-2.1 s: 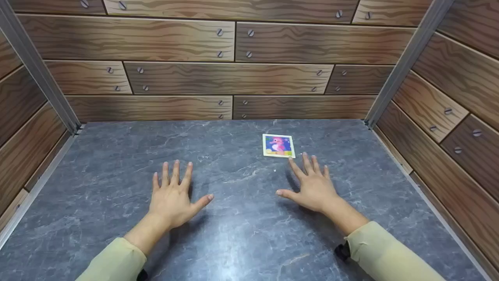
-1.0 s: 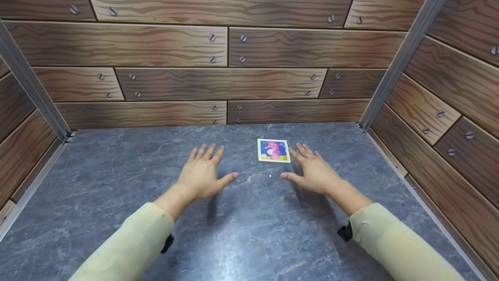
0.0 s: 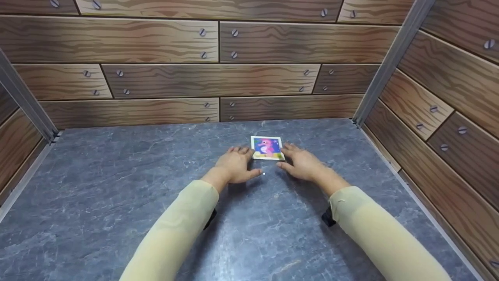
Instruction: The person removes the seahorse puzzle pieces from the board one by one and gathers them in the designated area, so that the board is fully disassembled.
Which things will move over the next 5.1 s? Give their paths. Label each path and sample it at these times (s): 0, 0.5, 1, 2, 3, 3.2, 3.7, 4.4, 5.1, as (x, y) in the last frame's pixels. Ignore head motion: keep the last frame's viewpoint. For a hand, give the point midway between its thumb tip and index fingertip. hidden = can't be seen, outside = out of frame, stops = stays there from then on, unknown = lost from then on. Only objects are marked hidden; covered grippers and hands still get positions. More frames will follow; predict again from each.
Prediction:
square seahorse puzzle board: (267, 148) (268, 148) (267, 148) (255, 159) (239, 177) (236, 181) (231, 189) (230, 200) (230, 205)
left hand: (265, 163) (268, 168) (267, 169) (254, 183) (238, 203) (234, 207) (230, 217) (227, 229) (225, 235)
right hand: (285, 159) (283, 166) (284, 166) (275, 179) (263, 198) (261, 202) (257, 210) (257, 221) (256, 229)

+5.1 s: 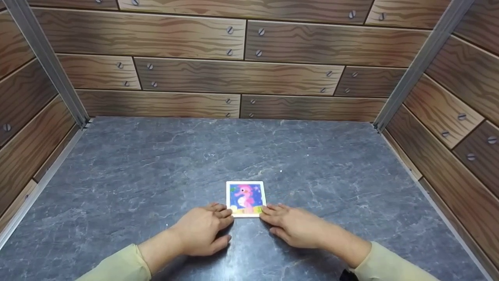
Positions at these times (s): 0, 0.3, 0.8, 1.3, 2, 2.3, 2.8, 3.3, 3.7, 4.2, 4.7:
left hand: (240, 226) (239, 218) stops
right hand: (271, 223) (271, 223) (271, 223) (265, 203) (245, 187) (245, 189) stops

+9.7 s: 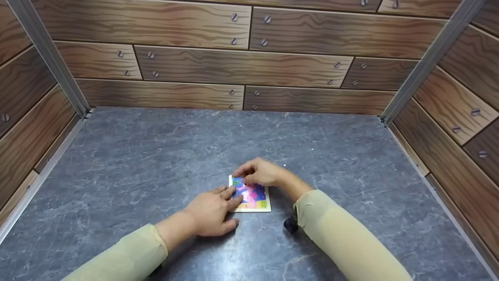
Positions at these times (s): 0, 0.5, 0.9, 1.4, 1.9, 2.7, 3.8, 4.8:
blue and green corner puzzle piece: (237, 182) (237, 182) (237, 182) (237, 182) (237, 181) (238, 182) (248, 164) (270, 161)
right hand: (247, 182) (247, 182) (247, 182) (247, 182) (246, 185) (245, 184) (256, 167) (280, 164)

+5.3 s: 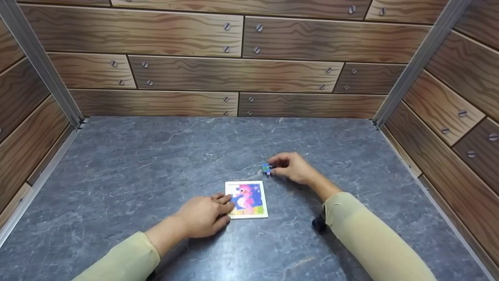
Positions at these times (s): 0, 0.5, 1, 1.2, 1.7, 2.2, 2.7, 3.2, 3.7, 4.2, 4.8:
right hand: (276, 171) (276, 172) (276, 172) (276, 172) (277, 171) (266, 173) (256, 180) (249, 187) stops

